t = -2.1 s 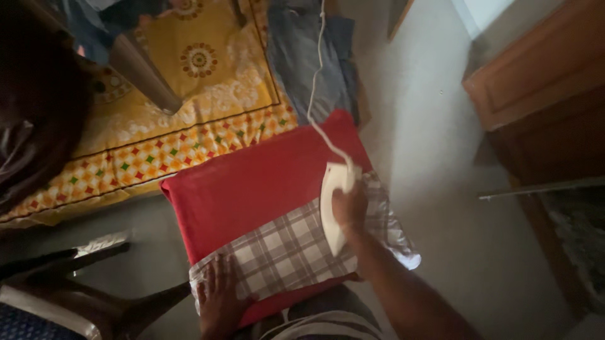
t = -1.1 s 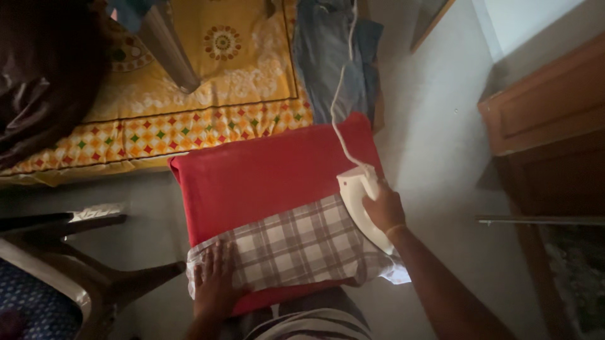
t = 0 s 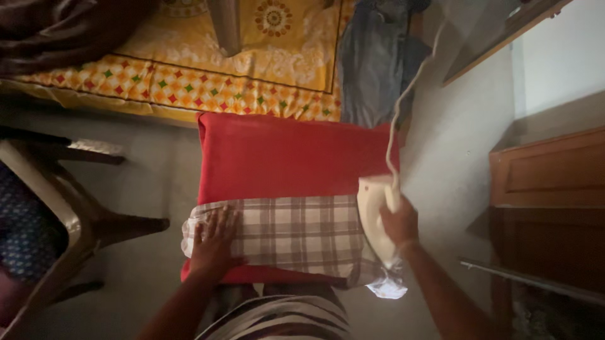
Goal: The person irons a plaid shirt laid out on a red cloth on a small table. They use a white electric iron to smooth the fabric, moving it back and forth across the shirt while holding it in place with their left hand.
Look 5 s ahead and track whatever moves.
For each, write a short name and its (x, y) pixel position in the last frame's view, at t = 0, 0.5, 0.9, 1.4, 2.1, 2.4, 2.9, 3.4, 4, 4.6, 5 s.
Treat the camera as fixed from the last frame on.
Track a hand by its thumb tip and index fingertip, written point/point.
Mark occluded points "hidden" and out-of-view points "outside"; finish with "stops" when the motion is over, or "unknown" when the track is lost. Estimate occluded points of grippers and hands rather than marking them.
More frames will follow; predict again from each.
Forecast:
white electric iron: (380, 217) (375, 215) (373, 202) (374, 212) (378, 228) (367, 209) (370, 209) (371, 213) (368, 215) (362, 217) (360, 212)
right hand: (381, 204)/(390, 192) (378, 201)/(384, 193) (378, 189)/(388, 179) (376, 201)/(384, 192) (380, 222)/(386, 205) (369, 200)/(372, 200) (372, 208)/(379, 195) (373, 200)/(379, 187) (365, 210)/(371, 194) (363, 210)/(373, 198) (356, 211)/(357, 201)

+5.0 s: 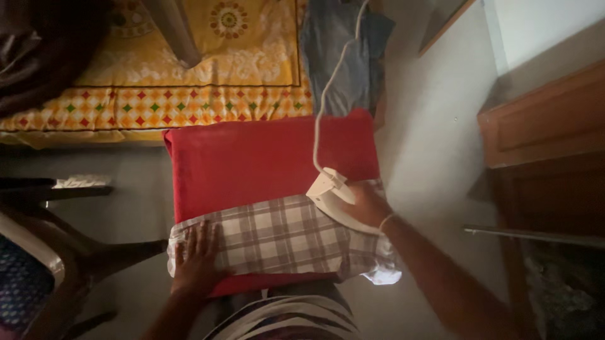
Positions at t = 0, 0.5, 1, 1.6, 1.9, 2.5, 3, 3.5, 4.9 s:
white electric iron: (342, 202) (328, 191) (336, 194) (334, 185) (331, 190) (342, 208) (348, 189) (347, 182) (345, 178)
right hand: (337, 202)/(338, 191) (334, 196)/(323, 180) (338, 196)/(340, 180) (341, 187)/(340, 172) (338, 189)/(338, 173) (344, 197)/(351, 182) (352, 179)/(360, 167) (354, 179)/(354, 168) (356, 175)/(353, 160)

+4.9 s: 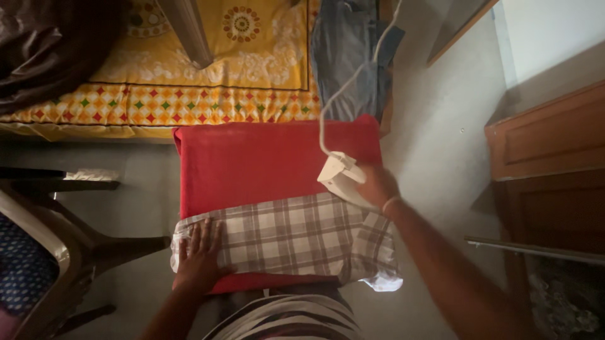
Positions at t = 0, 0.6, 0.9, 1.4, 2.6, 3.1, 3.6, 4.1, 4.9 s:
white electric iron: (348, 181) (349, 183) (359, 212) (355, 178) (354, 194) (319, 214) (321, 217) (265, 236) (270, 242)
left hand: (235, 270)/(218, 223) (238, 270)/(221, 222) (237, 267)/(222, 220) (239, 268)/(222, 221) (242, 267)/(225, 225) (243, 268)/(225, 227) (233, 268)/(203, 241) (237, 277)/(210, 242) (236, 280)/(210, 239)
right hand: (358, 179)/(356, 164) (354, 183)/(349, 163) (358, 201)/(363, 184) (363, 176)/(362, 161) (341, 206)/(347, 192) (300, 223)/(313, 208) (303, 218)/(328, 218) (248, 249)/(275, 228) (258, 256)/(284, 239)

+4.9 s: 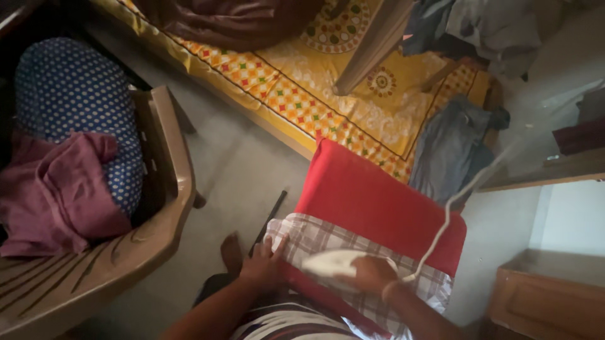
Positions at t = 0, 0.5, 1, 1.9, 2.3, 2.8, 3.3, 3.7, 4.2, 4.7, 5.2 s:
white electric iron: (346, 267) (347, 277) (360, 273) (350, 262) (361, 279) (365, 283) (375, 288) (341, 252) (336, 253) (336, 253) (341, 256)
right hand: (336, 274)/(354, 271) (338, 285)/(356, 281) (348, 281)/(367, 281) (336, 271)/(355, 267) (347, 289)/(363, 285) (350, 283)/(367, 288) (361, 286)/(379, 293) (331, 236)/(350, 247) (325, 238)/(345, 248) (326, 243)/(347, 247) (328, 249)/(347, 255)

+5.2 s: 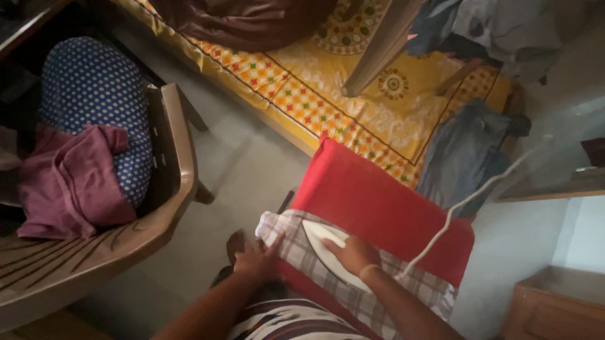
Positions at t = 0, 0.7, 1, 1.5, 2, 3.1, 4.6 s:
white electric iron: (338, 253) (351, 265) (338, 254) (384, 274) (401, 283) (449, 258) (457, 227)
left hand: (286, 284)/(283, 232) (286, 281)/(282, 228) (284, 280)/(282, 228) (282, 276)/(274, 226) (273, 272)/(254, 228) (260, 234)/(254, 239) (252, 219)/(246, 213)
right hand: (325, 244)/(345, 252) (335, 253)/(357, 256) (325, 250)/(344, 250) (368, 274)/(384, 278) (384, 283)/(396, 282) (445, 257)/(446, 258) (433, 271)/(440, 262)

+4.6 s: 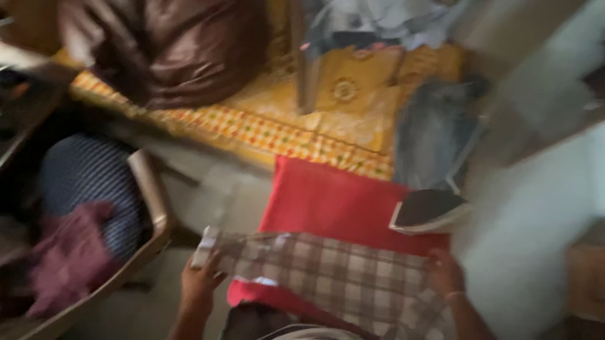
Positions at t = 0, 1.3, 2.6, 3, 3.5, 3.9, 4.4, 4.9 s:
plaid shirt: (336, 279) (335, 277) (365, 294) (360, 294) (363, 292) (351, 286) (351, 291) (327, 272)
left hand: (215, 255)/(213, 250) (249, 240)/(260, 229) (310, 278)/(314, 268) (297, 279)/(303, 271) (306, 275)/(305, 270) (294, 238)/(307, 249) (293, 256)/(303, 263) (210, 241)/(207, 228)
right hand: (426, 259)/(432, 248) (321, 263)/(319, 254) (345, 273)/(343, 249) (348, 263)/(344, 254) (333, 244)/(329, 239) (345, 248)/(338, 247) (352, 258)/(342, 254) (351, 269)/(357, 250)

